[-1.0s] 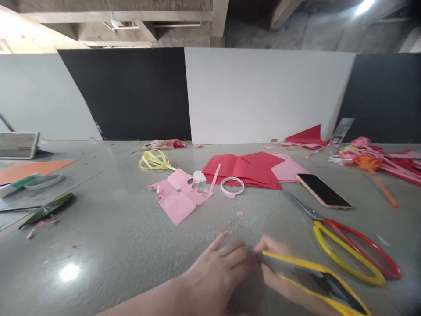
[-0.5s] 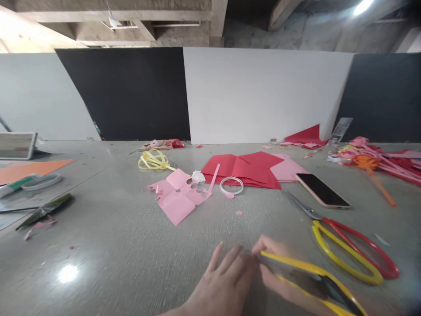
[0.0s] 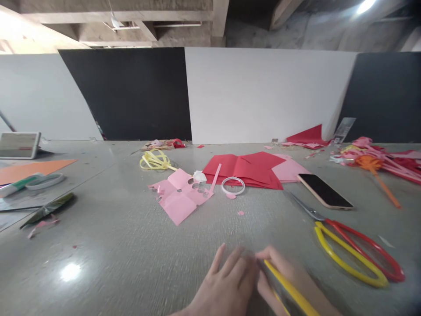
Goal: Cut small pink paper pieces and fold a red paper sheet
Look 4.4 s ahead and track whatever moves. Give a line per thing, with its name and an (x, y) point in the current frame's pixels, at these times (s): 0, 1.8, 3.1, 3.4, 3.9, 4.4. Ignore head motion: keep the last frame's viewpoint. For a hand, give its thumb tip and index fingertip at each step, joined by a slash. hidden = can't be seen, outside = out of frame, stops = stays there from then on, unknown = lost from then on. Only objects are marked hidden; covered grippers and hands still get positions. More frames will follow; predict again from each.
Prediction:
yellow utility knife: (291, 293) (290, 294) (308, 285) (317, 280) (308, 286) (300, 292)
left hand: (255, 292)/(258, 267) (256, 302)/(259, 269) (256, 300)/(258, 268) (256, 293)/(257, 267) stops

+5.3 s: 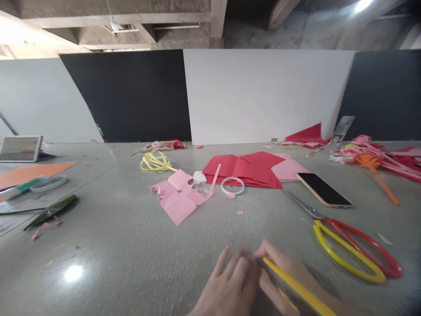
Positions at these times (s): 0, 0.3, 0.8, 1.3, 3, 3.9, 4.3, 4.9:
yellow utility knife: (297, 289) (299, 289) (312, 280) (317, 279) (311, 286) (320, 271) (316, 281) (307, 290)
left hand: (260, 292)/(259, 264) (260, 290)/(260, 263) (259, 292)/(259, 265) (252, 315)/(262, 276) (257, 292)/(258, 268) (262, 289)/(264, 267) (249, 308)/(262, 273) (242, 306)/(264, 275)
right hand: (260, 272)/(260, 267) (262, 275)/(261, 268) (264, 266)/(263, 264) (266, 269)/(263, 264) (268, 276)/(264, 269) (270, 266)/(262, 264) (265, 267)/(263, 265) (268, 275)/(265, 269)

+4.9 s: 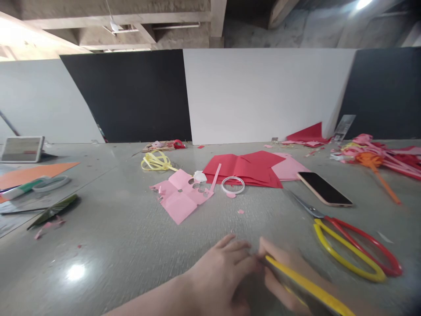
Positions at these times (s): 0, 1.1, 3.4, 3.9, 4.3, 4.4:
yellow utility knife: (307, 288) (300, 289) (308, 280) (328, 254) (325, 262) (326, 264)
left hand: (243, 304)/(264, 273) (245, 308)/(266, 276) (250, 310)/(268, 273) (261, 311)/(258, 264) outside/(258, 266) outside/(259, 265)
right hand: (268, 274)/(265, 267) (263, 273)/(265, 269) (265, 268)/(264, 264) (270, 233)/(268, 236) (266, 238)/(260, 237) (266, 241)/(260, 239)

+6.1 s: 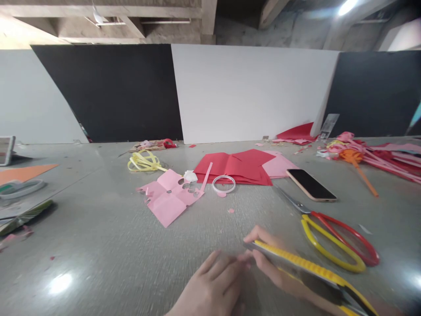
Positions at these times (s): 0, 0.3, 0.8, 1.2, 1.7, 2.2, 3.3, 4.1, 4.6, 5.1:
yellow utility knife: (308, 271) (304, 242) (304, 257) (306, 265) (307, 265) (310, 274) (306, 282) (290, 289) (285, 290) (281, 290)
left hand: (245, 297)/(249, 274) (245, 299)/(248, 274) (250, 313)/(251, 275) outside/(256, 270) outside/(256, 270) (247, 309)/(254, 268) (243, 291)/(250, 272) stops
right hand: (253, 251)/(250, 248) (254, 240)/(253, 247) (255, 256)/(249, 262) (258, 257)/(249, 265) (257, 256)/(250, 263) (257, 259)/(250, 263) (256, 267)/(253, 268) (252, 271)/(253, 270) unknown

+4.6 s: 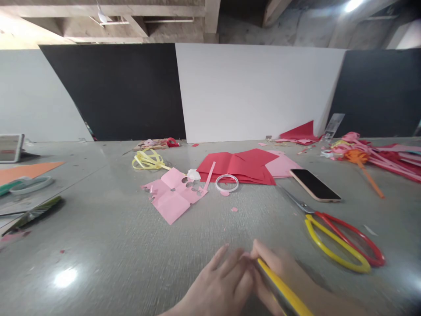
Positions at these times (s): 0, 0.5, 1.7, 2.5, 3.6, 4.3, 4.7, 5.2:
yellow utility knife: (289, 287) (284, 288) (307, 266) (313, 277) (297, 250) (289, 238) (288, 237) (286, 236)
left hand: (251, 288)/(252, 271) (249, 287)/(251, 272) (230, 314)/(247, 274) (230, 314)/(246, 275) outside/(255, 280) outside/(255, 283) outside/(257, 273) outside/(258, 273)

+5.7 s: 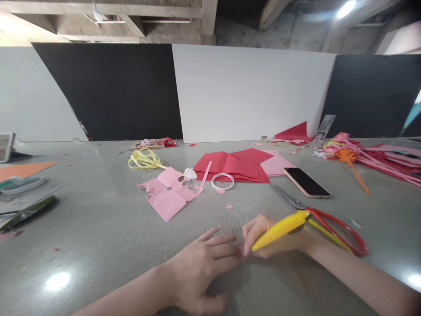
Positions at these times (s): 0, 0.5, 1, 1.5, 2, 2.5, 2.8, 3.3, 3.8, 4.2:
yellow utility knife: (279, 230) (276, 222) (274, 225) (273, 225) (274, 226) (274, 226) (273, 224) (274, 224) (274, 222) (276, 218)
left hand: (223, 306)/(252, 265) (220, 296)/(251, 260) stops
right hand: (259, 255)/(245, 257) (254, 250)/(244, 245) (252, 258)/(244, 253) (253, 255)/(243, 251) (252, 257)/(242, 252) (255, 257)/(245, 254) (255, 256)/(245, 252) (256, 253)/(246, 252) (255, 248)/(247, 250) (254, 242)/(245, 241)

